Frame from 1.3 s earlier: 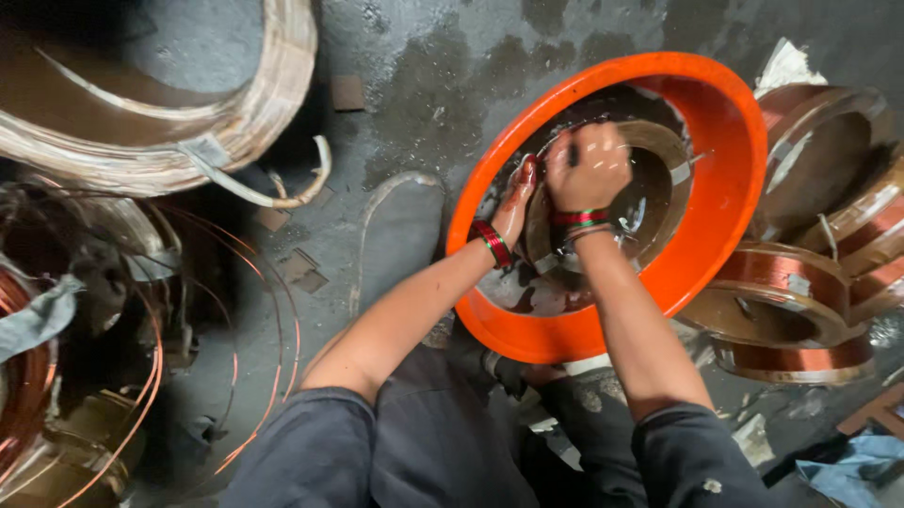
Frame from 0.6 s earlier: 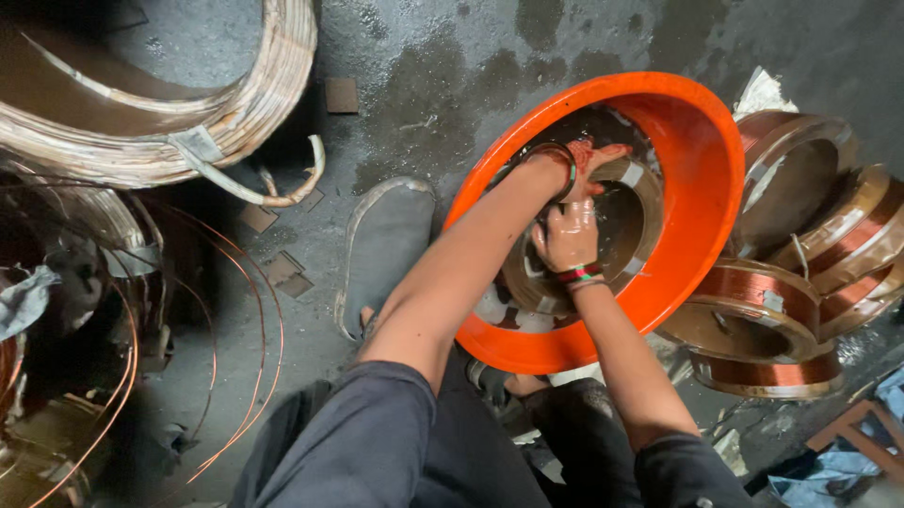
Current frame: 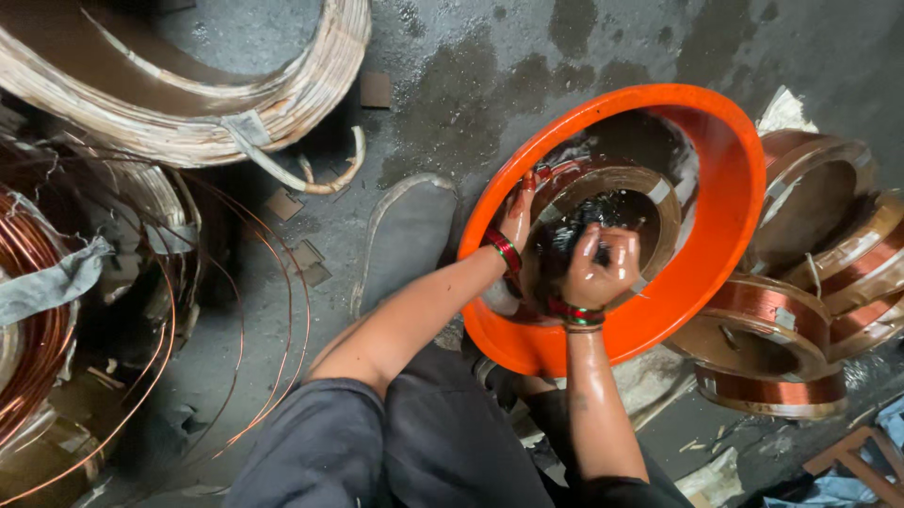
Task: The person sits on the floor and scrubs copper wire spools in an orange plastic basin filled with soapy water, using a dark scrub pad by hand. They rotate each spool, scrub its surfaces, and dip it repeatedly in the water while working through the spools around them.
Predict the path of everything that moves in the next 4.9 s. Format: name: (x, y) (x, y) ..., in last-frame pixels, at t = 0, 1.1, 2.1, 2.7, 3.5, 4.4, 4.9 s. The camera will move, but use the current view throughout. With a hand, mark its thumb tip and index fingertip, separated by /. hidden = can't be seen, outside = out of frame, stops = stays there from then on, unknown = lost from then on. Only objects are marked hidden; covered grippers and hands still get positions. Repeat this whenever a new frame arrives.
dark scrub pad: (576, 237) (577, 242) hidden (616, 260) (572, 217) hidden hidden
copper wire spool with brown rim: (599, 240) (610, 229) stops
left hand: (530, 164)/(550, 165) (532, 152)/(553, 139) (530, 155)/(550, 146) (559, 168)/(559, 149) (554, 169)/(557, 145) (527, 151)/(552, 145) (548, 173)/(552, 153)
right hand: (592, 219)/(597, 234) (621, 124)/(624, 116) (553, 183)/(549, 168) (707, 253)/(687, 251) (546, 232)/(554, 198) (538, 192)/(544, 184) (587, 133)/(597, 134)

